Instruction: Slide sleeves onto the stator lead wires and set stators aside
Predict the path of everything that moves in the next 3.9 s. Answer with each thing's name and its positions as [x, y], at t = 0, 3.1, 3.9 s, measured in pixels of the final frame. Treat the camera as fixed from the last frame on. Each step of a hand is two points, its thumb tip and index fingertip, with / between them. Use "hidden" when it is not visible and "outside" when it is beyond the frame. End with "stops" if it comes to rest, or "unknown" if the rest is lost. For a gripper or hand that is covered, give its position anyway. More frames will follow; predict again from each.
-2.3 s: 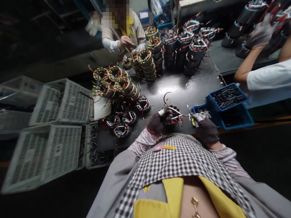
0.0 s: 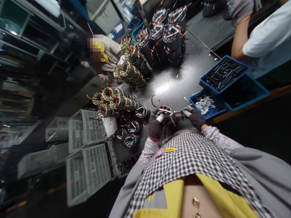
left hand: [165, 114]/[159, 111] [174, 110]/[172, 109] unknown
right hand: [182, 112]/[183, 111] [177, 112]/[175, 105] [181, 110]/[182, 111]

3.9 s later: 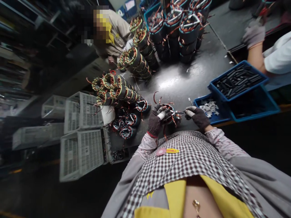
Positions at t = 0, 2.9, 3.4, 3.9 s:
right hand: [183, 112]/[184, 112] [183, 108]/[181, 106] [185, 118]/[183, 118] [180, 117]/[177, 116]

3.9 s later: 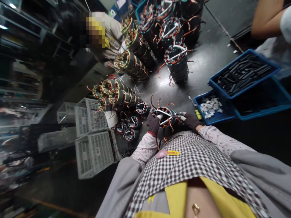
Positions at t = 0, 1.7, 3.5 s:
black stator with red lead wires: [165, 118] [170, 115] [172, 116]
left hand: [162, 115]/[158, 109] [164, 115]/[164, 107] [171, 122]/[175, 117]

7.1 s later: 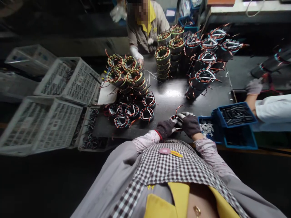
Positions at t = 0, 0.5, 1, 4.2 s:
left hand: [175, 129]/[177, 124] [176, 130]/[177, 128] [175, 120]/[175, 117] [175, 133]/[174, 128]
right hand: [178, 121]/[179, 116] [182, 114]/[181, 116] [177, 122]/[175, 122] [174, 120]/[174, 122]

